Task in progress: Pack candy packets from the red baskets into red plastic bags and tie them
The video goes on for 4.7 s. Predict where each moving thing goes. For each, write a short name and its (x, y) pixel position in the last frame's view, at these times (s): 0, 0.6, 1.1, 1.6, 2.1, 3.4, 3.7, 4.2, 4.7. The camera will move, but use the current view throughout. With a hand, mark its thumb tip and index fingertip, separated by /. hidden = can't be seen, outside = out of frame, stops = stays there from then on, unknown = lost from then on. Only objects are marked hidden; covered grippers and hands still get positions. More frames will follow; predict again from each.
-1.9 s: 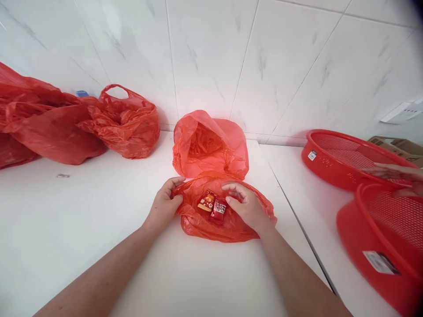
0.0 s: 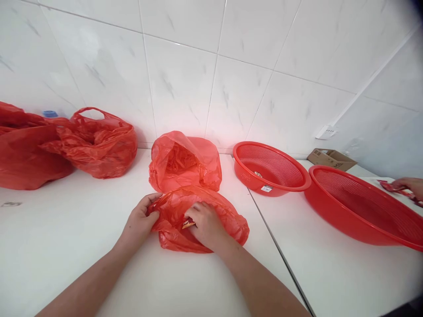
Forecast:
smaller red basket: (270, 169) (270, 169) (270, 169) (270, 169) (270, 169) (277, 172) (278, 174) (277, 178) (277, 180)
red and gold candy packet: (188, 223) (191, 219) (194, 216) stops
red candy packet with square white label: hidden hidden (203, 224) (201, 215) (203, 223) stops
right hand: (189, 222)/(187, 223) (202, 204)/(194, 201) (198, 208)/(194, 199) (195, 218)/(193, 210) (232, 189)/(232, 181) (251, 190)/(255, 180) (250, 189)/(253, 176) (252, 188)/(254, 181) (250, 188)/(250, 184)

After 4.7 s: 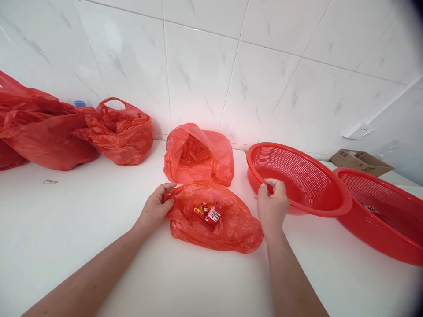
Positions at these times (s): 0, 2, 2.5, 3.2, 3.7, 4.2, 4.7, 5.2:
red plastic bag: (214, 218) (201, 222) (200, 223) (201, 225) (196, 225) (209, 217) (206, 218) (205, 210)
smaller red basket: (297, 180) (288, 175) stops
dark red candy packet with round white label: hidden hidden hidden (266, 156) (207, 232) (228, 213) (220, 219) (222, 202)
red candy packet with flower pattern: hidden hidden hidden (257, 164) (195, 217) (217, 201) (205, 205) (198, 194)
left hand: (176, 200)/(176, 186) (172, 199)/(176, 184) (171, 199)/(176, 184) (171, 199)/(176, 184) (171, 197)/(173, 187) (192, 223)/(198, 221) (191, 218)/(201, 199) (192, 204)/(195, 190)
right hand: (265, 186)/(265, 182) (268, 174)/(274, 181) (262, 175)/(276, 183) (259, 158)/(264, 153) (198, 218)/(196, 214) (220, 197)/(219, 197) (212, 210)/(208, 196) (217, 204)/(216, 189)

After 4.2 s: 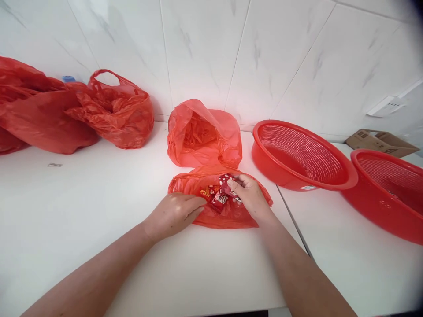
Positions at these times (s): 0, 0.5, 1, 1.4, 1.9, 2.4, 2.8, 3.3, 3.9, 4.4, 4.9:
red plastic bag: (219, 199) (217, 200) (213, 191) (216, 189) (218, 194) stops
red candy packet with square white label: (220, 201) (220, 201) (220, 201) (220, 201) hidden hidden hidden (213, 190) (214, 193) (223, 193) (237, 182)
dark red candy packet with round white label: (236, 195) (228, 201) (229, 185) (232, 181) (219, 189) (216, 190) (216, 191) (199, 176) (200, 175) (196, 173) (192, 169)
red candy packet with flower pattern: (225, 183) (212, 187) (204, 176) (207, 176) stops
left hand: (200, 205)/(205, 203) (198, 200)/(208, 181) (199, 187)/(201, 172) (201, 173)/(204, 162) (216, 189)/(215, 174) (213, 186)/(211, 178) (214, 186)/(210, 178) (196, 178)/(200, 169) (194, 177)/(200, 170) (192, 175)/(197, 168) (187, 173)/(193, 163)
right hand: (228, 180)/(226, 179) (220, 193)/(215, 178) (225, 186)/(224, 172) (231, 182)/(226, 171) (218, 193)/(216, 178) (222, 188)/(220, 192) (223, 187)/(224, 197) (213, 197)/(209, 182) (212, 201)/(210, 182) (217, 195)/(215, 182) (234, 181)/(234, 172)

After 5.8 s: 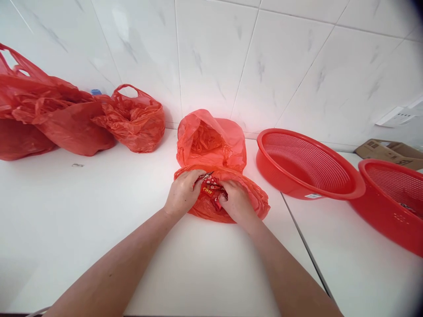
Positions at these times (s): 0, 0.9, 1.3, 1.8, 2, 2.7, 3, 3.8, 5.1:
red and gold candy packet: hidden (214, 187) (218, 184) (221, 185) (221, 185) (222, 186) (221, 186) (228, 181) (227, 184)
dark red candy packet with round white label: (204, 177) (203, 176) (204, 177) hidden hidden hidden hidden (210, 184) (201, 175)
left hand: (199, 180)/(207, 175) (197, 180)/(205, 174) (199, 180)/(206, 174) (208, 186)/(216, 176) (210, 188)/(217, 182) (210, 188)/(216, 183) (209, 189)/(216, 183) (205, 182)/(208, 172) (196, 176)/(200, 172)
right hand: (225, 194)/(217, 183) (220, 194)/(218, 187) (221, 193)/(223, 186) (225, 191)/(222, 182) (227, 190)/(223, 180) (227, 191)/(223, 180) (227, 190)/(223, 180) (233, 186)/(231, 177) (234, 189)/(231, 187)

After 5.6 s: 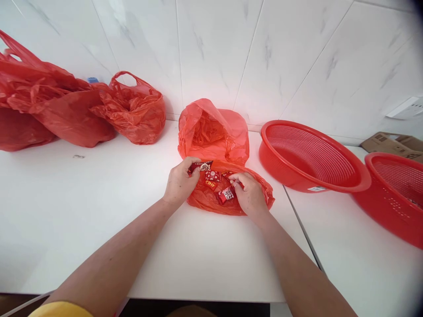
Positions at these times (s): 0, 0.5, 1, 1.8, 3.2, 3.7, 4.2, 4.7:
red plastic bag: (225, 189) (225, 189) (225, 189) (225, 189) (220, 178) (221, 180) (247, 159) (250, 180)
red candy packet with square white label: (225, 195) (225, 196) (223, 192) (229, 185) hidden hidden hidden hidden
dark red candy packet with round white label: (203, 166) (204, 167) (205, 169) (211, 174) (210, 176) hidden hidden hidden
right hand: (236, 182)/(228, 179) (232, 197)/(216, 186) (225, 196)/(217, 186) (234, 179)/(228, 178) (266, 168)/(272, 157) (276, 169)/(276, 163) (305, 155)/(312, 141) (348, 129)/(338, 117)

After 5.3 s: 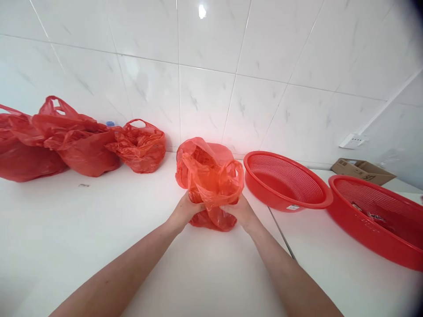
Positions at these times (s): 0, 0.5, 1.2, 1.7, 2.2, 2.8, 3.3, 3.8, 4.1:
red plastic bag: (213, 201) (217, 203) (218, 214) (216, 219) (216, 227) (220, 234) (215, 230) stops
left hand: (213, 203)/(210, 188) (206, 192)/(208, 189) (206, 194)/(210, 194) (201, 195)/(204, 203) (209, 198)/(207, 207) (228, 221)/(221, 193) (213, 198)/(219, 207) (209, 196)/(212, 194) (208, 196)/(212, 195)
right hand: (220, 203)/(224, 181) (232, 196)/(231, 188) (240, 194)/(237, 192) (234, 200)/(233, 200) (223, 202)/(216, 195) (222, 198)/(221, 208) (234, 196)/(213, 197) (219, 215)/(215, 194) (217, 215)/(215, 197)

